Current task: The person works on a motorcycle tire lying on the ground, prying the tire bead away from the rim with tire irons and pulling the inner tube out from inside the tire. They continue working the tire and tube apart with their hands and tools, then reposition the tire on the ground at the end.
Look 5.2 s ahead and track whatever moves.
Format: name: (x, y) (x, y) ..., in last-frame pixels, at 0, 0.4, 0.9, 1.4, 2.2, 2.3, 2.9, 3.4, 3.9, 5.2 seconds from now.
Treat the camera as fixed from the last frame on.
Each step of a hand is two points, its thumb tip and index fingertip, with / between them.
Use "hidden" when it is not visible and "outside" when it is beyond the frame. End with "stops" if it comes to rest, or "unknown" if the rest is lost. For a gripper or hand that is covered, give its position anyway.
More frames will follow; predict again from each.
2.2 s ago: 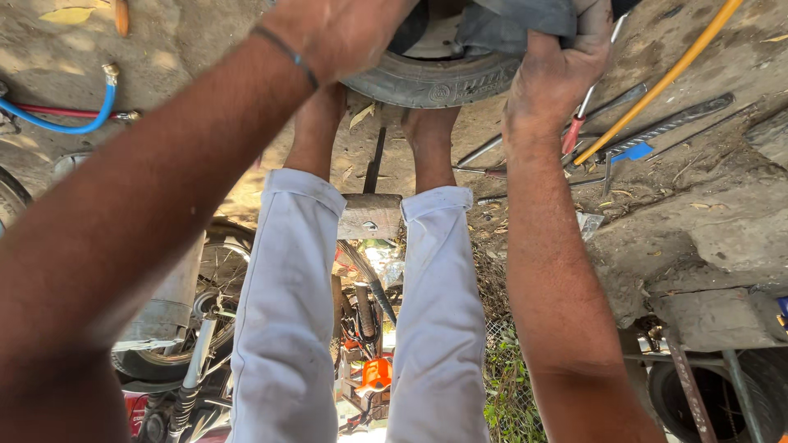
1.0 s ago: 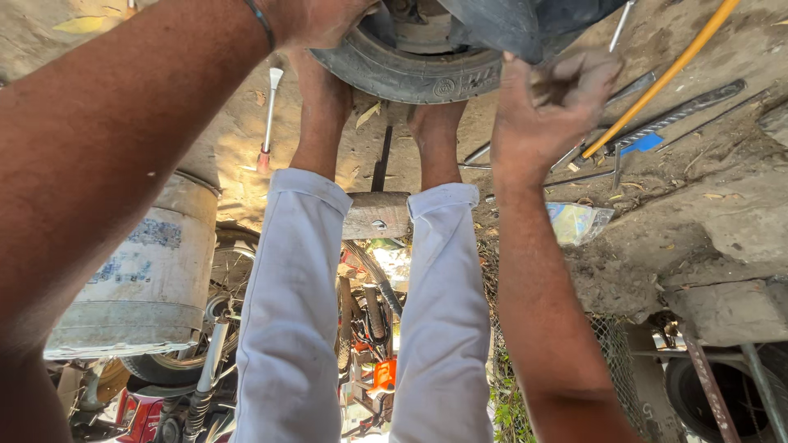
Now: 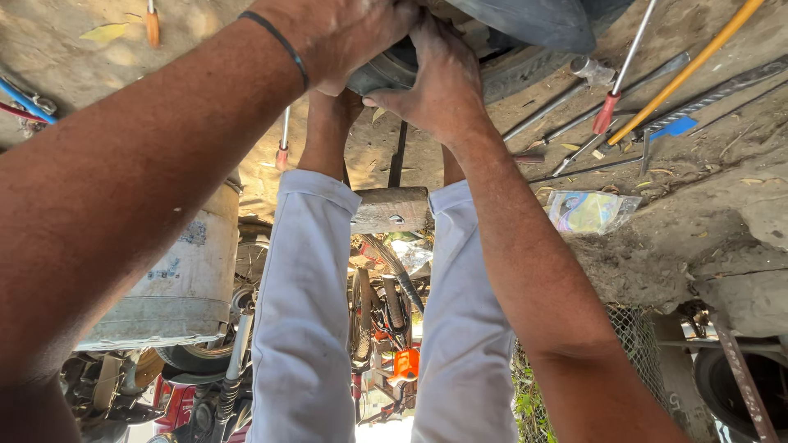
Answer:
motorcycle tire on rim: (499, 64) (505, 57) (489, 58) (474, 58) (483, 56) (485, 54) (483, 49) (492, 40) (497, 32) (464, 51)
black rubber inner tube: (529, 18) (536, 6) (521, 0) outside outside outside outside outside outside outside
left hand: (375, 18)/outside (366, 42)/(364, 31) (342, 33)/(344, 21) (347, 44)/(379, 8) (353, 58)/(351, 50) (357, 59)/(354, 49) (359, 56)/(372, 23) (355, 46)/(359, 21) (356, 50)/(351, 34) (417, 87)/(414, 48)
right hand: (374, 104)/(413, 16) (416, 39)/(416, 25) (388, 44)/(389, 20) (335, 85)/(388, 30) (361, 102)/(398, 55) (366, 103)/(401, 54) (365, 118)/(387, 52) (374, 116)/(393, 48) (382, 99)/(399, 46) (490, 38)/outside

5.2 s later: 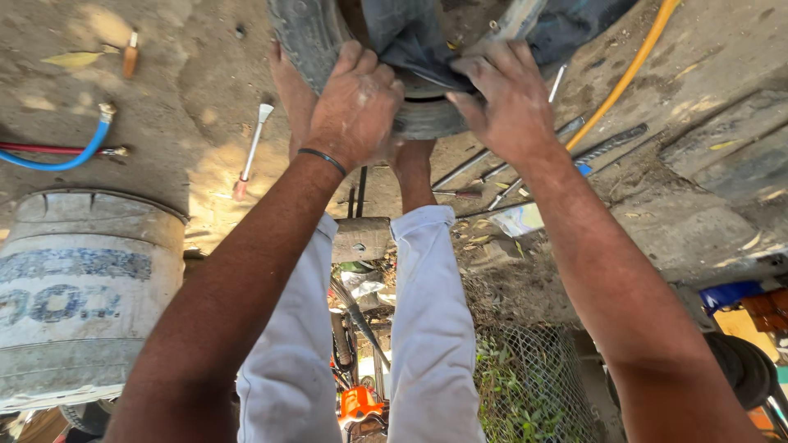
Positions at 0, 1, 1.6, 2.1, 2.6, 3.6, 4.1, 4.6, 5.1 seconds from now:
motorcycle tire on rim: (425, 105) (424, 90) (417, 92) (421, 97) (420, 105) (451, 60) (413, 101) (474, 84) (452, 85)
black rubber inner tube: (412, 34) (404, 41) (391, 17) (399, 28) (404, 50) (382, 34) (395, 46) (383, 62) (367, 60)
left hand: (383, 130)/(381, 99) (403, 124)/(394, 120) (394, 117)/(387, 118) (396, 120)/(397, 103) (393, 115)/(386, 86) (390, 123)/(398, 94) (359, 61)/(361, 52) (327, 102)/(328, 87) (316, 113)/(336, 67)
right hand: (447, 97)/(460, 70) (426, 135)/(453, 94) (429, 89)/(442, 80) (428, 92)/(465, 90) (417, 60)/(443, 68) (418, 119)/(418, 106) (397, 58)/(414, 51) (373, 98)/(397, 85) (351, 136)/(375, 85)

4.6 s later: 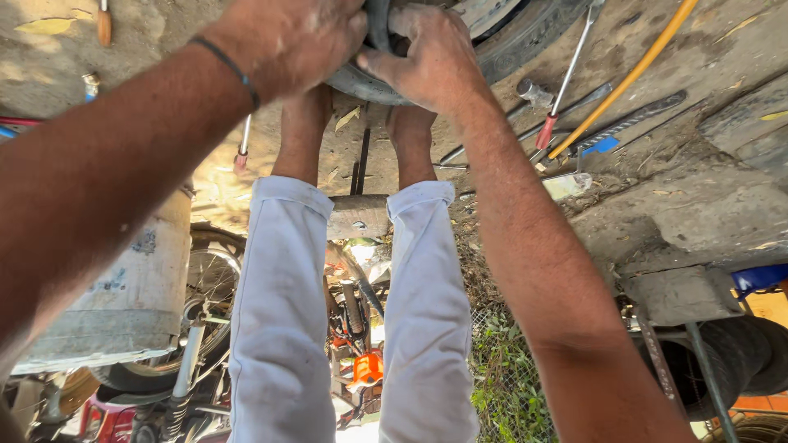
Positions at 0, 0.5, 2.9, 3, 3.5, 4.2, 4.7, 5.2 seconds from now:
motorcycle tire on rim: (480, 47) (456, 48) hidden (420, 67) (416, 71) (478, 42) (421, 64) (424, 28)
black rubber inner tube: (378, 22) (360, 20) hidden (401, 29) (400, 29) (388, 38) (433, 45) (376, 10)
left hand: (316, 69)/(317, 52) (306, 82)/(325, 29) unknown
right hand: (367, 65)/(394, 49) (346, 107)/(370, 50) unknown

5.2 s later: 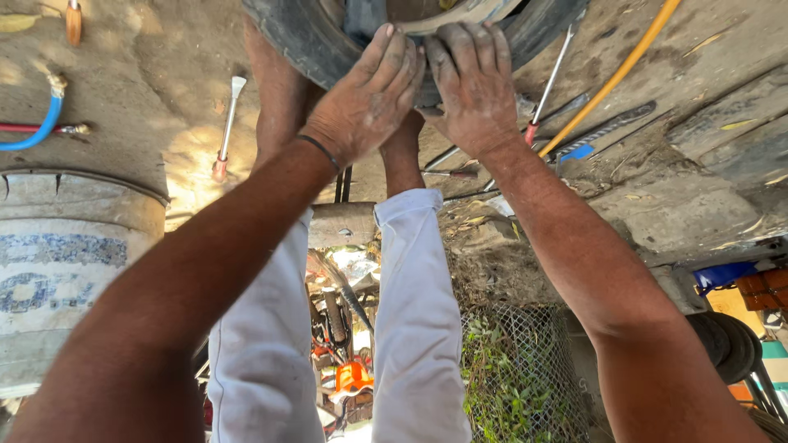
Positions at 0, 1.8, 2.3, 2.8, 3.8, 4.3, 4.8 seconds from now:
motorcycle tire on rim: (412, 37) (452, 70) (402, 83) (469, 59) (454, 45) (453, 50) (418, 74)
black rubber inner tube: (364, 17) (369, 43) (386, 42) (392, 45) (381, 46) (382, 37) (387, 51)
right hand: (422, 112)/(437, 40) (371, 21)/(372, 30) (423, 6)/(412, 32) (369, 96)/(383, 38) (359, 89)/(353, 30) (353, 63)/(349, 21) (375, 21)/(372, 17)

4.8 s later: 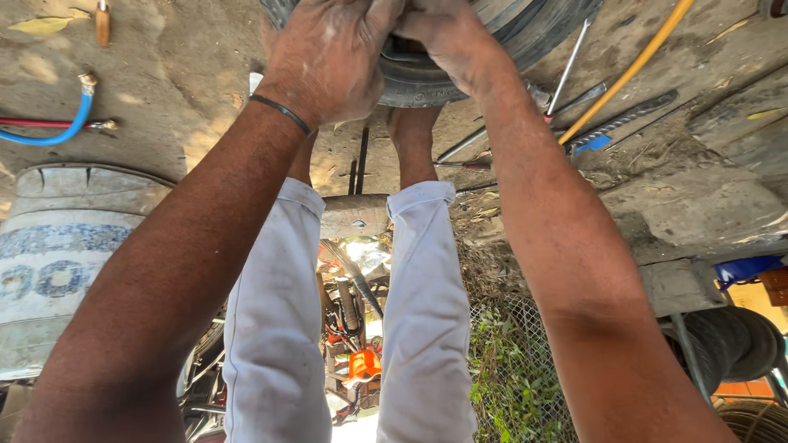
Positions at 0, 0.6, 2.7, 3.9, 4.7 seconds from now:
motorcycle tire on rim: (431, 68) (436, 29) (474, 42) (470, 49) (455, 22)
black rubber inner tube: (400, 44) (372, 5) (420, 7) (380, 8) outside
left hand: (370, 72)/outside (358, 69)/(356, 70) unknown
right hand: (389, 16)/(386, 11) (416, 119)/(421, 61) outside (372, 12)/outside (411, 42)/(428, 42)

